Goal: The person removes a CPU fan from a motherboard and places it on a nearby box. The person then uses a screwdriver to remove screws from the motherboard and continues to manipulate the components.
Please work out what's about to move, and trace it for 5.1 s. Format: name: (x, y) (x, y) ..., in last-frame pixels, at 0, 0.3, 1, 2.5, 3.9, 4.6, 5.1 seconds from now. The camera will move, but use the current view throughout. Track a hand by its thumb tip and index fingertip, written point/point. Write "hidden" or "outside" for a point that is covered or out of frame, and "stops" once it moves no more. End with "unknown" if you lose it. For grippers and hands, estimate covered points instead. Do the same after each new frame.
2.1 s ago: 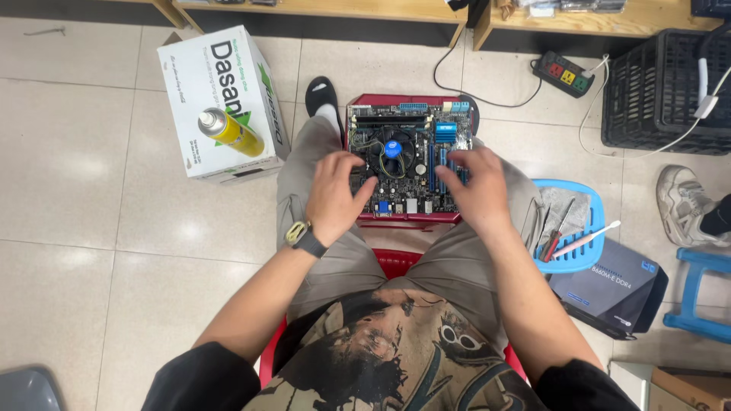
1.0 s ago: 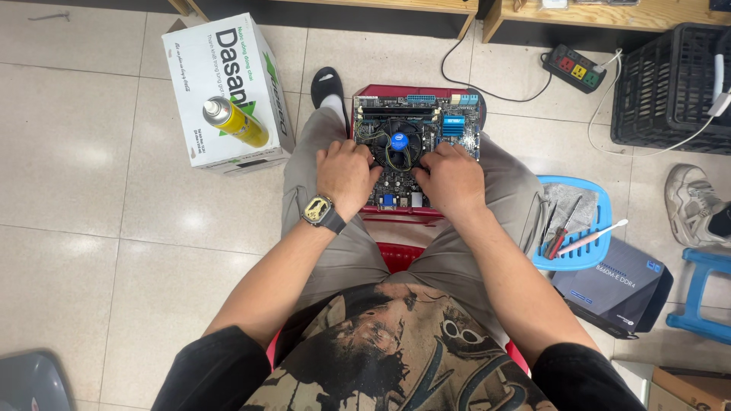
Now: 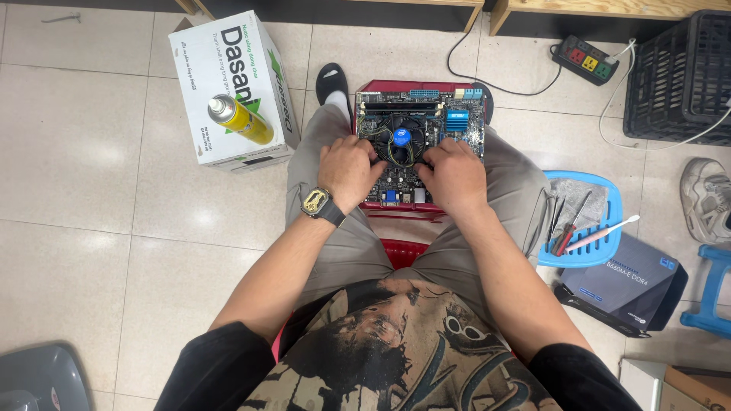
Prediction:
left hand: (382, 166)/(371, 162) (384, 167)/(369, 167) (389, 149)/(378, 173) (413, 174)/(418, 121) (414, 176)/(418, 121) (414, 178)/(409, 119) (414, 177)/(409, 119)
right hand: (422, 170)/(428, 162) (420, 170)/(428, 163) (422, 155)/(420, 173) (419, 171)/(429, 165) (423, 165)/(431, 163) (421, 114)/(433, 123) (423, 113)/(441, 123)

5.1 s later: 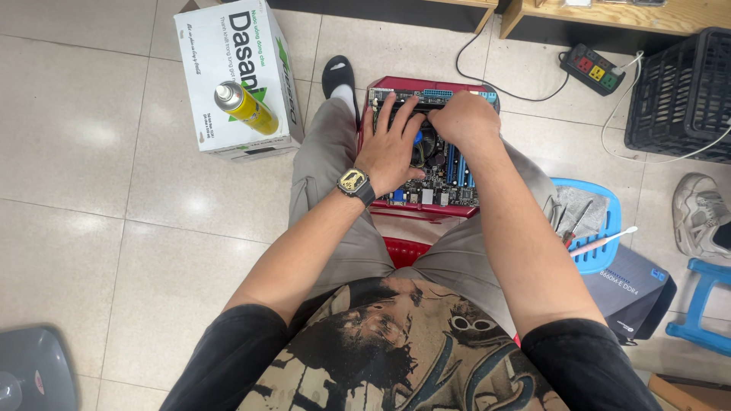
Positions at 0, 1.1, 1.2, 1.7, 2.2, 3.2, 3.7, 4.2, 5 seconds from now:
left hand: (421, 177)/(421, 118) (419, 174)/(414, 109) (404, 171)/(390, 118) (389, 167)/(382, 160) (393, 165)/(382, 162) (388, 168)/(378, 165) (363, 110)/(365, 100) (379, 83)/(391, 88) (419, 242)/(413, 238)
right hand: (435, 113)/(451, 123) (439, 118)/(448, 130) (446, 118)/(451, 125) (409, 157)/(414, 135) (409, 158)/(414, 136) (410, 162)/(412, 137) (444, 159)/(455, 144) (463, 178)/(500, 163) (478, 149)/(506, 132)

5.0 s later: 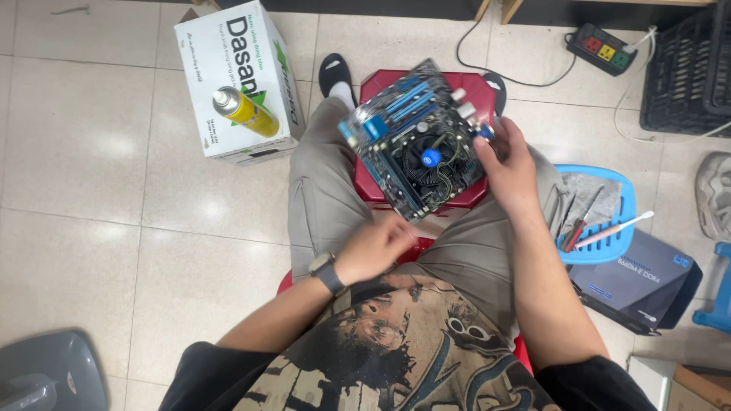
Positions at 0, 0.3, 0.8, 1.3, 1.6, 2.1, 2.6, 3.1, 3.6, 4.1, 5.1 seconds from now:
black and blue motherboard: (417, 139) (415, 142) (421, 148) (419, 155) stops
left hand: (415, 236)/(411, 233) (407, 208)/(407, 199) (393, 200)/(390, 158) (411, 210)/(392, 171) (410, 208)/(393, 171) (419, 215)/(398, 176) (424, 219)/(400, 178) (456, 213)/(460, 148) (458, 198)/(449, 143) (409, 177)/(398, 179) (418, 183)/(400, 180)
right hand: (473, 138)/(502, 119) (493, 122)/(509, 106) (444, 208)/(446, 200) (441, 199)/(452, 199) (437, 196)/(448, 200) (443, 196)/(456, 196) (451, 193)/(462, 190) (448, 193)/(461, 188) (457, 196)/(462, 188) (478, 183)/(480, 179) (476, 184)/(477, 179)

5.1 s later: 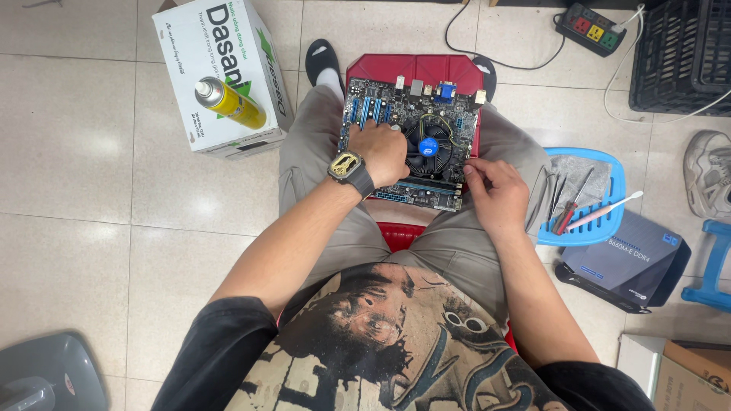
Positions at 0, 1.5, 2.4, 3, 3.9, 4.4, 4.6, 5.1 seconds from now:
left hand: (409, 168)/(390, 166) (404, 166)/(385, 167) (413, 148)/(395, 172) (413, 148)/(393, 171) (414, 149)/(396, 153) (411, 153)/(403, 122) stops
right hand: (467, 168)/(468, 162) (466, 167)/(468, 162) (465, 168)/(467, 163) (438, 177)/(446, 176) (465, 149)/(467, 143) (448, 136)/(450, 129) (445, 138)/(450, 131) (432, 175)/(451, 130)

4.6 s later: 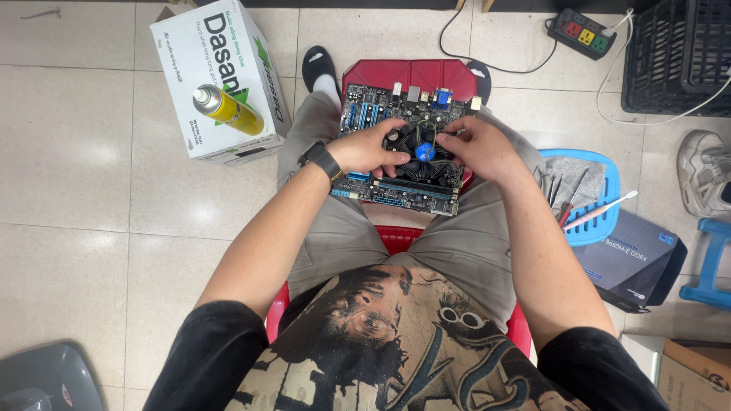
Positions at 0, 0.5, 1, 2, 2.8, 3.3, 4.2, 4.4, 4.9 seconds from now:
black CPU fan with blue label: (424, 153) (426, 152) (428, 150) (428, 141) (410, 135) (416, 139) (423, 140) stops
left hand: (407, 160)/(402, 126) (408, 156)/(404, 125) (410, 158)/(406, 123) (438, 134)/(424, 116) (415, 126)/(402, 112) (424, 136)/(409, 117) (432, 134)/(413, 124) stops
right hand: (442, 141)/(446, 134) (429, 177)/(447, 133) (435, 182)/(449, 131) (444, 182)/(460, 120) (470, 173)/(476, 175) (456, 181)/(466, 190) (452, 174)/(475, 175) stops

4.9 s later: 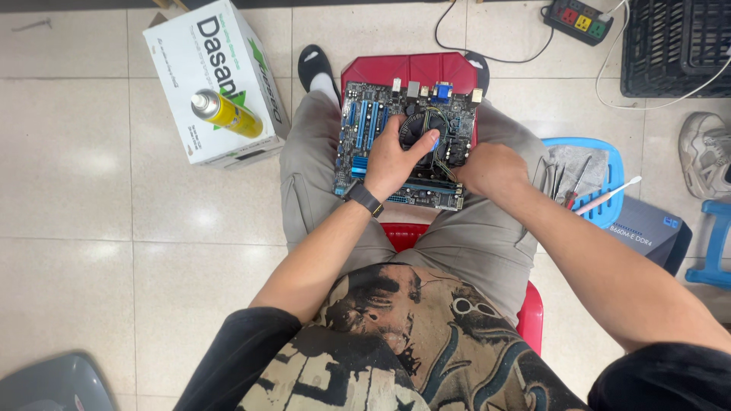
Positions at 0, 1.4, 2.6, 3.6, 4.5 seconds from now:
black CPU fan with blue label: (426, 137) (304, 78) (273, 74) (429, 137) (414, 120)
left hand: (435, 131)/(415, 124) (289, 68)/(302, 59) (261, 60)/(263, 75) (258, 133)/(265, 151) (261, 145)/(244, 155)
right hand: (458, 173)/(477, 170) (483, 177)/(484, 186) (481, 178)/(485, 170) (409, 178)/(444, 88) (399, 160)/(423, 69)

